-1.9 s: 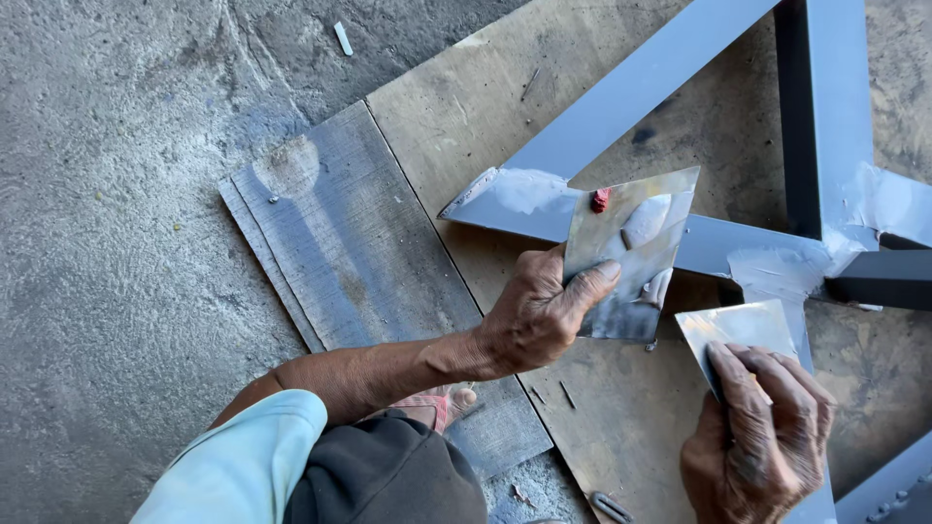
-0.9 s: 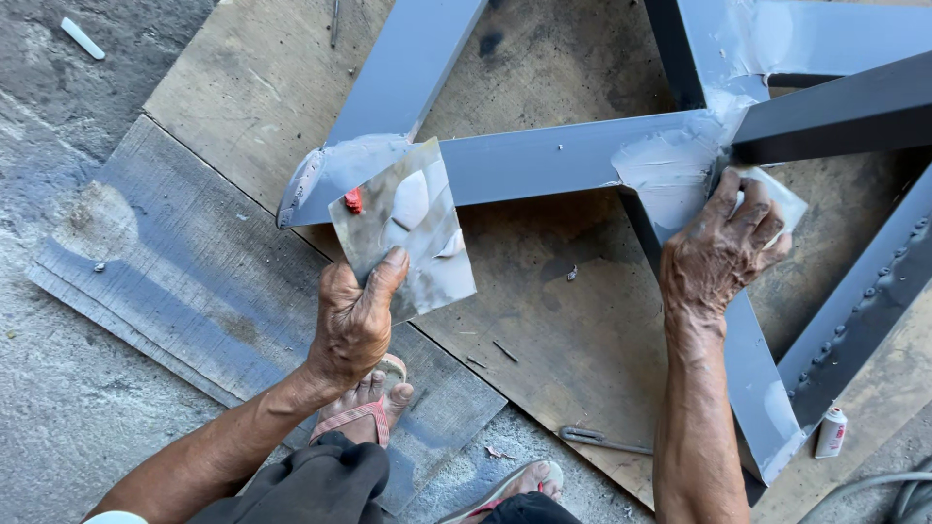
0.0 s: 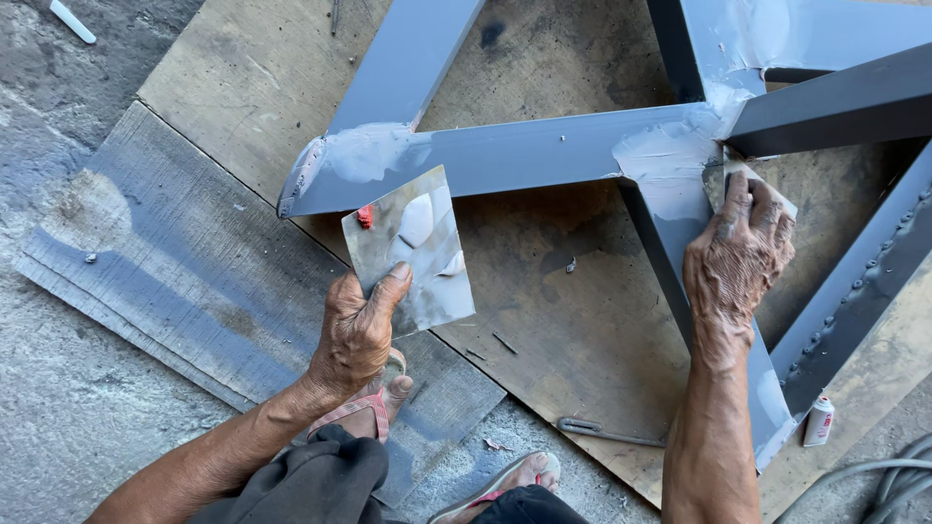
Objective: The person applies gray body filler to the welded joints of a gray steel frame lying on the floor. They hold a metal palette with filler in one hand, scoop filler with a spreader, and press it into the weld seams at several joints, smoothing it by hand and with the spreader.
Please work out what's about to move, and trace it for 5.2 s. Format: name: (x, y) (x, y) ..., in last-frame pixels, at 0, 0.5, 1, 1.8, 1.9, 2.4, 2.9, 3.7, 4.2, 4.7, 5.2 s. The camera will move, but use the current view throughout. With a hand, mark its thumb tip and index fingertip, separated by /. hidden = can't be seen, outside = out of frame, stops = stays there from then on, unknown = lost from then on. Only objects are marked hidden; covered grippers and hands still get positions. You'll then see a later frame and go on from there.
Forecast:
metal palette with gray filler and red hardener: (411, 253) (434, 256) (415, 260) (407, 268) (402, 265) (420, 269) (418, 280) (421, 233) (293, 191) (325, 209) (321, 205)
thin metal spreader blade: (754, 192) (733, 196) (732, 189) (737, 201) (746, 195) (718, 191) (734, 239) (497, 308) (618, 233) (703, 178) (700, 177)
left hand: (402, 274)/(416, 276) (424, 276)/(434, 277) (405, 279)/(419, 279) (399, 286)/(409, 289) (394, 285)/(407, 284) (412, 286)/(425, 281) (409, 296)/(421, 298) (395, 240)/(432, 228) (241, 205)/(292, 175) (270, 221)/(318, 201) (267, 213)/(315, 195)
right hand: (725, 204)/(740, 163) (682, 212)/(695, 164) (686, 195)/(697, 148) (691, 199)/(718, 155) (690, 189)/(718, 144) (674, 211)/(675, 169) (696, 257)/(694, 219) (531, 360)/(506, 343) (647, 245)/(655, 197) (746, 199)/(730, 171) (743, 189)/(729, 166)

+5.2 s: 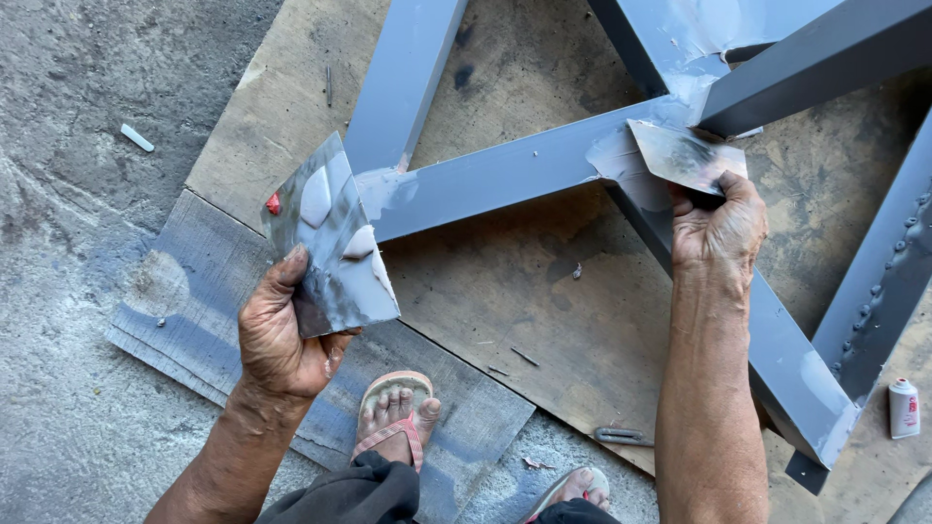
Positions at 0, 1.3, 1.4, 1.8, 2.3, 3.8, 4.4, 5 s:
metal palette with gray filler and red hardener: (331, 240) (345, 245) (347, 249) (380, 236) (385, 257) (411, 362) stops
thin metal spreader blade: (687, 160) (856, 196) (814, 204) (569, 245) (530, 248) (677, 145) (673, 172) (683, 148)
left hand: (286, 252)/(325, 233) (305, 257)/(342, 237) (308, 261)/(346, 244) (358, 263)/(374, 231) (369, 289)/(394, 271) (403, 346)/(423, 345) (411, 343)/(432, 343) (403, 344)/(422, 340)
right hand: (730, 162)/(715, 145) (902, 234)/(894, 203) (828, 215)/(837, 195) (599, 271)/(583, 253) (500, 294)/(489, 288) (710, 142)/(708, 126) (703, 182)/(716, 155) (729, 142)/(723, 122)

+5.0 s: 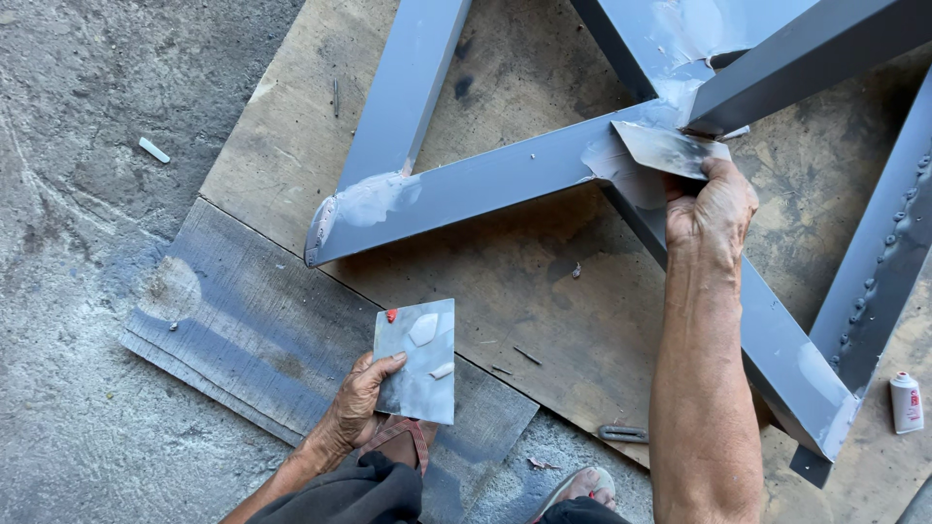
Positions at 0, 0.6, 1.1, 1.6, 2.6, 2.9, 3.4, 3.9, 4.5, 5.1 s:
metal palette with gray filler and red hardener: (415, 361) (418, 361) (416, 362) (417, 360) (427, 362) (428, 362) (391, 263) (315, 279) (303, 277) (316, 279)
thin metal spreader blade: (670, 151) (668, 184) (668, 161) (856, 229) (690, 174) (693, 177) (562, 248) (476, 278) (566, 237) (548, 238)
left hand: (404, 345)/(422, 341) (411, 343)/(432, 339) (406, 344)/(425, 340) (406, 345)/(427, 343) (413, 350)/(428, 345) (414, 349)/(434, 346) (359, 274)/(388, 254) (272, 291)/(312, 269) (258, 300)/(289, 269) (278, 291)/(312, 268)
right hand: (713, 144)/(707, 126) (706, 187)/(716, 158) (701, 164)/(703, 141) (895, 237)/(922, 215) (708, 177)/(696, 144) (706, 178)/(686, 161) (611, 274)/(612, 244) (486, 333)/(430, 318) (574, 266)/(537, 251) (559, 267)/(533, 251)

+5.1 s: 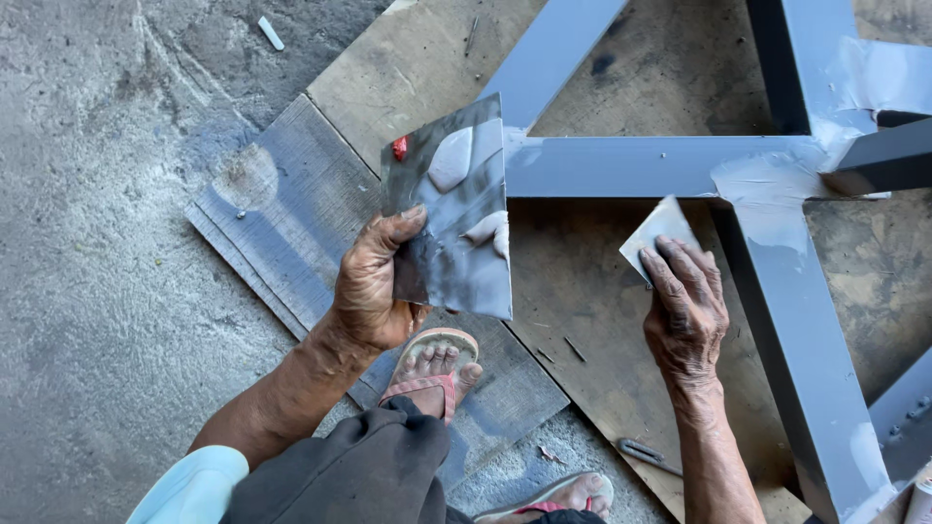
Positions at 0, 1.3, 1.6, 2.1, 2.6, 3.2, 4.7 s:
metal palette with gray filler and red hardener: (450, 211) (389, 183) (395, 184) (401, 179) (447, 194) (493, 36) (422, 130)
thin metal spreader blade: (661, 243) (793, 139) (800, 151) (731, 175) (572, 191) (594, 142) (452, 12)
left hand: (413, 211)/(448, 199) (355, 194)/(378, 182) (362, 191)/(385, 181) (366, 186)/(390, 177) (426, 215)/(445, 205) (462, 80)/(484, 65) (409, 153)/(434, 158)
right hand: (659, 275)/(644, 251) (778, 171)/(734, 162) (792, 192)/(742, 188) (749, 212)/(774, 197) (559, 240)/(539, 230) (589, 197)/(562, 194) (538, 137)/(559, 87)

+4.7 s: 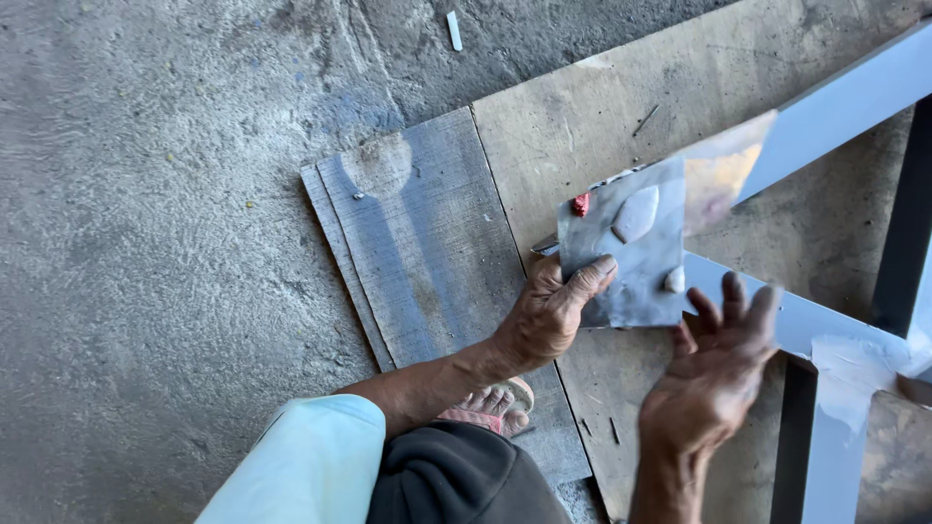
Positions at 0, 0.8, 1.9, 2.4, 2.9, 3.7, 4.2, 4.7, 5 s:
metal palette with gray filler and red hardener: (623, 247) (605, 231) (477, 165) (485, 169) (480, 171) (482, 175) (499, 197) (555, 236) (567, 248)
thin metal spreader blade: (714, 172) (661, 148) (528, 109) (537, 119) (532, 120) (534, 130) (555, 143) (634, 175) (639, 185)
left hand: (606, 264)/(619, 272) (594, 261)/(601, 250) (447, 172)/(470, 161) (454, 173)/(479, 163) (450, 177)/(472, 165) (451, 182)/(475, 173) (475, 208)/(498, 203) (534, 264)/(546, 260) (551, 272)/(559, 252)
right hand: (779, 342)/(779, 278) (657, 330)/(682, 270) (583, 252)/(608, 217) (525, 277)/(574, 240) (583, 262)/(621, 229) (538, 273)/(583, 234) (524, 296)/(546, 257) (587, 320)/(624, 271) (573, 316)/(608, 264)

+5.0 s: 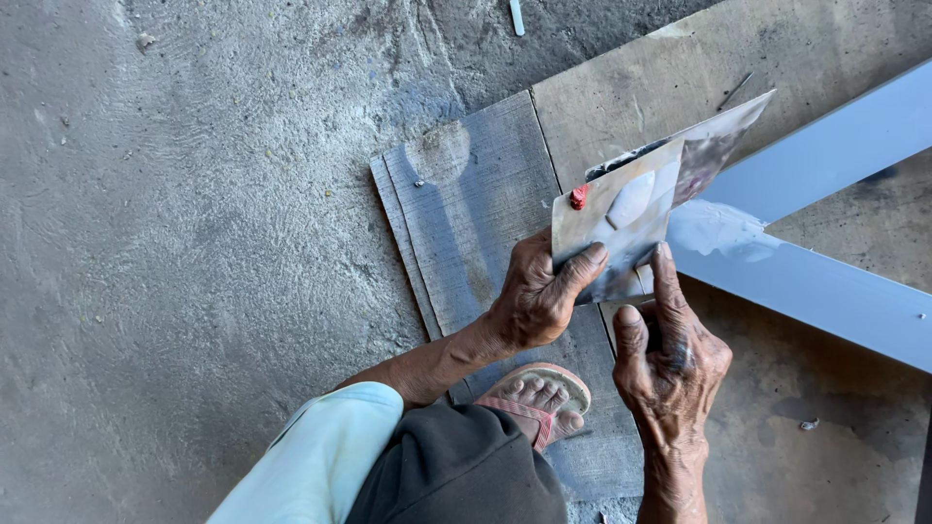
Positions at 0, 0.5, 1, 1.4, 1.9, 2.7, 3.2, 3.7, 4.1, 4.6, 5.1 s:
metal palette with gray filler and red hardener: (617, 226) (542, 170) (526, 167) (525, 171) (529, 174) (524, 178) (515, 175) (516, 179) (512, 184) (542, 244) (532, 239)
thin metal spreader blade: (706, 150) (602, 96) (588, 104) (588, 108) (592, 119) (589, 121) (580, 125) (582, 134) (581, 134) (636, 199) (627, 189)
left hand: (596, 250)/(610, 231) (538, 210)/(541, 185) (512, 203)/(525, 184) (506, 202)/(517, 187) (501, 194)/(506, 191) (493, 196)/(498, 187) (483, 196)/(491, 184) (487, 195)/(493, 182) (480, 198)/(495, 182) (509, 244)/(540, 244) (502, 234)/(531, 241)
right hand: (623, 302)/(667, 244) (651, 296)/(661, 259) (581, 277)/(624, 231) (615, 266)/(655, 225) (576, 279)/(624, 233) (617, 267)/(674, 228) (625, 247)/(675, 204) (578, 272)/(626, 231) (543, 296)/(568, 251) (611, 401)/(603, 297) (588, 399)/(584, 300)

